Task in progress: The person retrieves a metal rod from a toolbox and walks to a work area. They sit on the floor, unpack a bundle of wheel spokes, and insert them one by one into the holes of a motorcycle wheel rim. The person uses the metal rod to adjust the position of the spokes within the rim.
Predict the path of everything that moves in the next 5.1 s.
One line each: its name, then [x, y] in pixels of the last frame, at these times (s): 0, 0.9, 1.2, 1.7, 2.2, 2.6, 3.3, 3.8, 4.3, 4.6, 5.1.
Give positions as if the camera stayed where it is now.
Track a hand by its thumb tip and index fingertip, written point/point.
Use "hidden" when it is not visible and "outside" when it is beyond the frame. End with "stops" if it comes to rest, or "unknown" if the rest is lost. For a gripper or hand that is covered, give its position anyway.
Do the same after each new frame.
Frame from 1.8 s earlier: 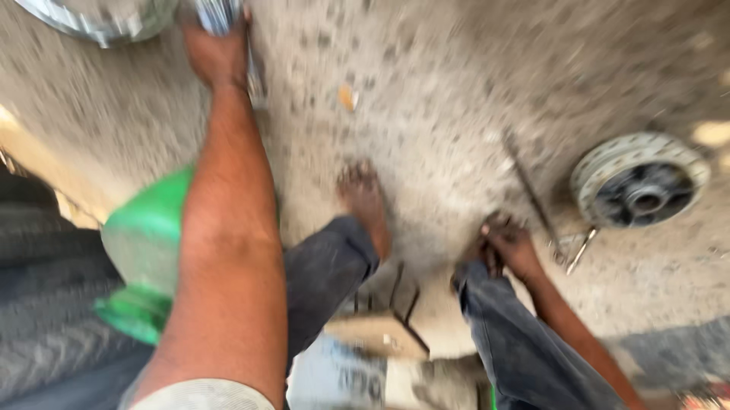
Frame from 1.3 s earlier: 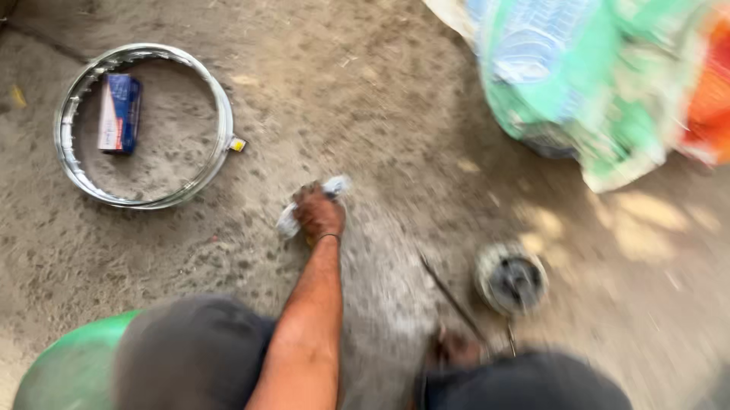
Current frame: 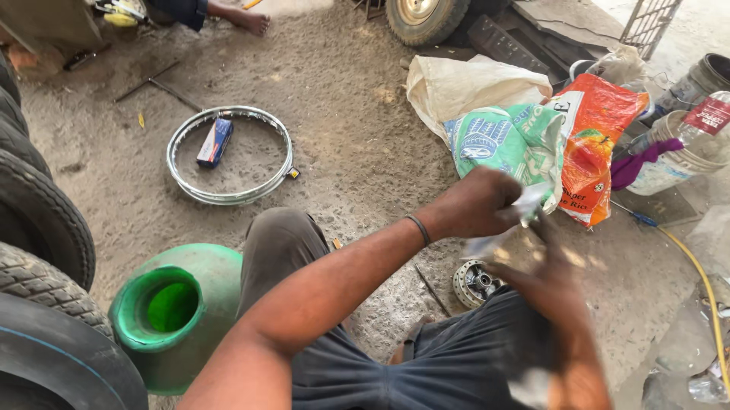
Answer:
bundle of metal spokes: [508, 219] [459, 217] [464, 222] [465, 239] [464, 237] [479, 227] [484, 240] [500, 238] [483, 242] [485, 238] [494, 242]
clear plastic spoke bag: [508, 219] [460, 212] [468, 223] [468, 223] [457, 234] [474, 229] [481, 249] [497, 237] [479, 251] [481, 247] [483, 253]
left hand: [509, 211]/[495, 209] [444, 194]/[448, 198] [486, 263]/[483, 265] [463, 226]/[454, 197] [448, 201]/[444, 204] [458, 193]/[445, 202] [475, 217]/[468, 211] [485, 235]/[482, 226] [464, 221]/[465, 214] [461, 218]/[459, 215] [469, 232]/[471, 228]
right hand: [505, 260]/[542, 219] [455, 227]/[470, 220] [458, 234]/[475, 230] [453, 243]/[466, 227] [449, 243]/[456, 231] [466, 233]/[478, 220] [462, 240]/[467, 229] [479, 229]/[482, 225] [457, 250]/[464, 235] [459, 239]/[465, 227] [478, 239]/[484, 222]

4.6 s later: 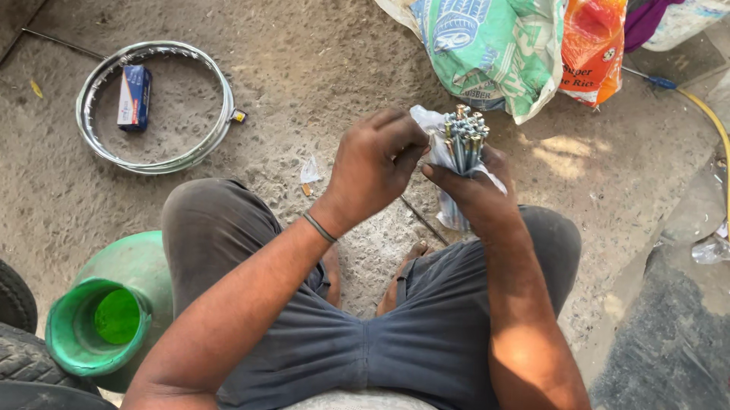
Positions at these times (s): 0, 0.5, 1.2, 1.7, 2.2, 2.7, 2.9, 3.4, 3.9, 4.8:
bundle of metal spokes: [461, 162] [471, 168] [471, 156] [641, 234] [596, 213] [623, 223] [580, 228] [523, 224] [525, 243] [527, 277]
clear plastic spoke bag: [454, 177] [458, 185] [457, 164] [596, 222] [554, 208] [356, 140] [352, 134] [400, 126] hidden hidden
left hand: [422, 147]/[418, 143] [436, 161]/[437, 156] [442, 85]/[439, 91] [512, 234]/[538, 200] [496, 173]/[500, 194] [306, 75]/[307, 103] [317, 82]/[312, 101] [375, 126]/[360, 106] [133, 189]/[113, 170] [92, 267]/[83, 268]
right hand: [428, 169]/[435, 150] [450, 168]/[456, 142] [440, 163]/[446, 153] [591, 205]/[636, 192] [655, 198]/[636, 181] [709, 213]/[667, 230] [651, 208]/[618, 231] [580, 198]/[562, 220] [571, 217]/[558, 240] [560, 220]/[569, 246]

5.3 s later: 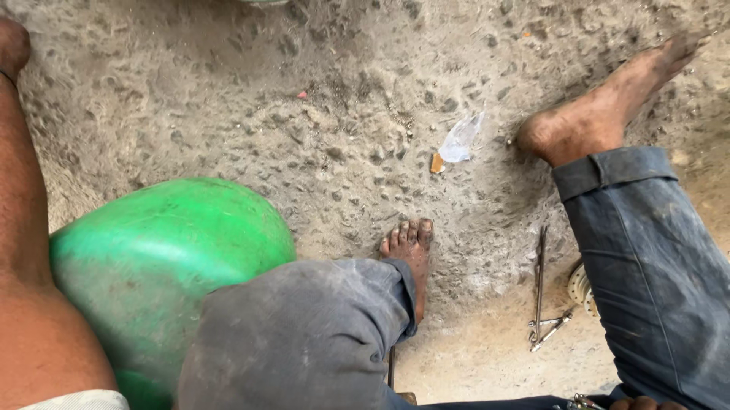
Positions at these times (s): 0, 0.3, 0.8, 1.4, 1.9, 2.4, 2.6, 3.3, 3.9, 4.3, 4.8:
bundle of metal spokes: [593, 393] [587, 389] [575, 380] [574, 393] outside outside [525, 359] [559, 355] [559, 355] hidden hidden
chrome wheel rim: outside outside outside [304, 22] [304, 22] [304, 22] [304, 22] [307, 13] [559, 147] [488, 173] [457, 225]
blue and white cardboard box: hidden hidden hidden [291, 9] hidden hidden hidden outside stops
single metal spoke: hidden outside outside outside [446, 65] [578, 139] [549, 126] [472, 166] [507, 270] outside hidden
left hand: [32, 22]/[21, 11] outside outside [329, 59]/[267, 9] outside [440, 13]/[422, 5] [411, 34]/[387, 33] [385, 104]/[375, 82] [575, 84]/[535, 93] [538, 108]/[537, 110] [500, 184]/[503, 158]

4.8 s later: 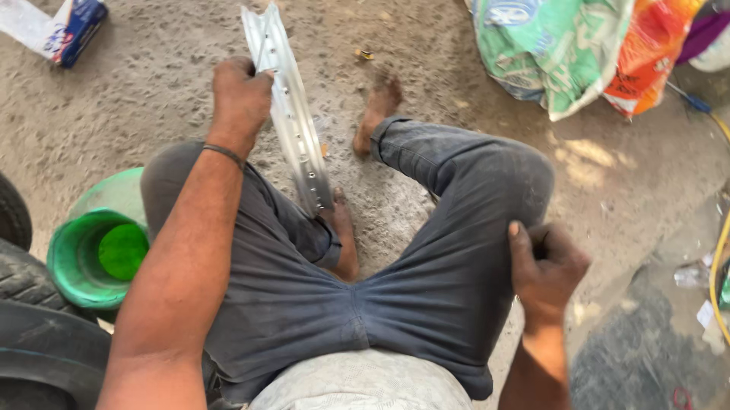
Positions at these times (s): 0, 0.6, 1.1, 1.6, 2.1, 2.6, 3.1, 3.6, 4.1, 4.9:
chrome wheel rim: [287, 112] [281, 87] [275, 76] [293, 98] [323, 115] [366, 171] [316, 171] stops
single metal spoke: [262, 51] [265, 7] outside [279, 10] [335, 32] [371, 94] [388, 136] [414, 178] [396, 196] [491, 161]
left hand: [272, 68]/[275, 66] [278, 53]/[266, 56] [270, 31]/[264, 41] [293, 40]/[273, 40] [346, 60]/[334, 62] [373, 109]/[363, 106] [377, 147]/[370, 145] [415, 153]/[414, 156] [410, 157]/[405, 156] [407, 139]/[413, 132]
right hand: [516, 222]/[527, 244] [347, 102]/[354, 96] [388, 42]/[397, 35] [455, 39]/[472, 40] [554, 238]/[560, 253] [537, 272]/[554, 289] [460, 193]/[475, 164] [404, 202]/[406, 206] [400, 205]/[396, 204] [470, 161]/[464, 148]

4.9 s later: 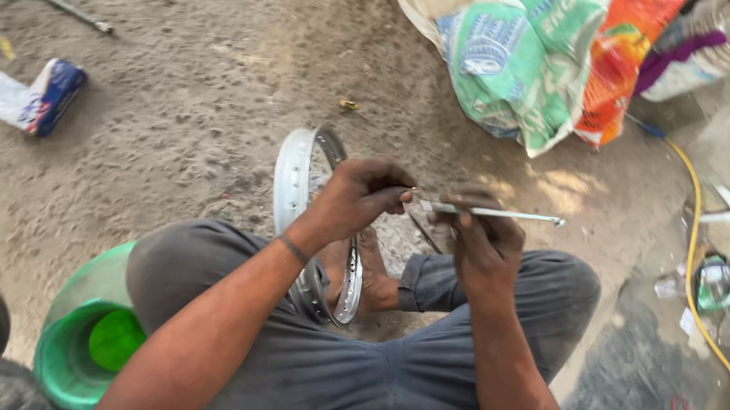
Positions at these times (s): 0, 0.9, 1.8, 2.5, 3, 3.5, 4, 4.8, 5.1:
single metal spoke: [488, 212] [468, 201] [458, 200] [454, 198] [459, 200] [453, 206] [459, 210] [467, 230] [477, 225]
left hand: [407, 194]/[412, 187] [404, 197]/[406, 194] [406, 197]/[410, 192] [402, 195]/[404, 190] [411, 204]/[413, 199] [410, 214]/[411, 206] [413, 231]/[400, 224] [422, 242]/[406, 258] [424, 233]/[412, 255]
right hand: [469, 212]/[462, 200] [448, 200]/[450, 197] [446, 197]/[446, 198] [463, 196]/[460, 197] [462, 193]/[458, 200] [453, 208]/[449, 206] [453, 209]/[452, 211] [539, 206]/[508, 204] [552, 212]/[503, 221]

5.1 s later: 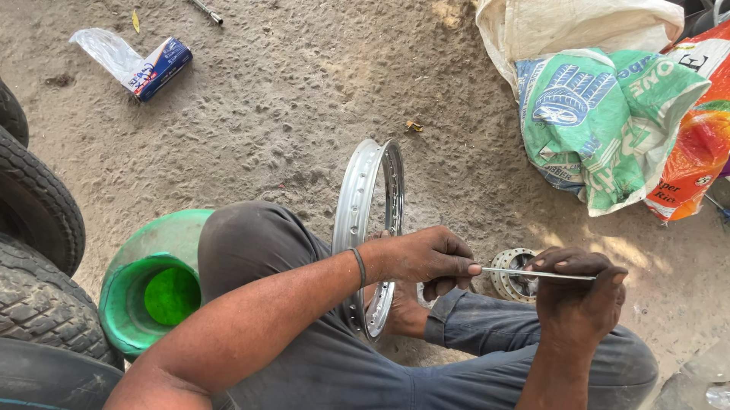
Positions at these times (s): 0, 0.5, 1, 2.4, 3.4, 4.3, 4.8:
single metal spoke: [536, 273] [515, 248] [520, 257] [519, 266] [525, 270] [534, 267] [539, 277]
left hand: [479, 269]/[460, 287] [468, 250]/[449, 246] [472, 257]/[455, 249] [470, 264]/[453, 252] [470, 284]/[455, 270] [479, 273]/[455, 264] [445, 170]/[425, 161]
right hand: [624, 280]/[564, 276] [570, 241]/[542, 264] [600, 254]/[564, 264] [579, 263]/[555, 293] [568, 277]/[561, 285] [522, 266]/[520, 263] [530, 260]/[511, 248]

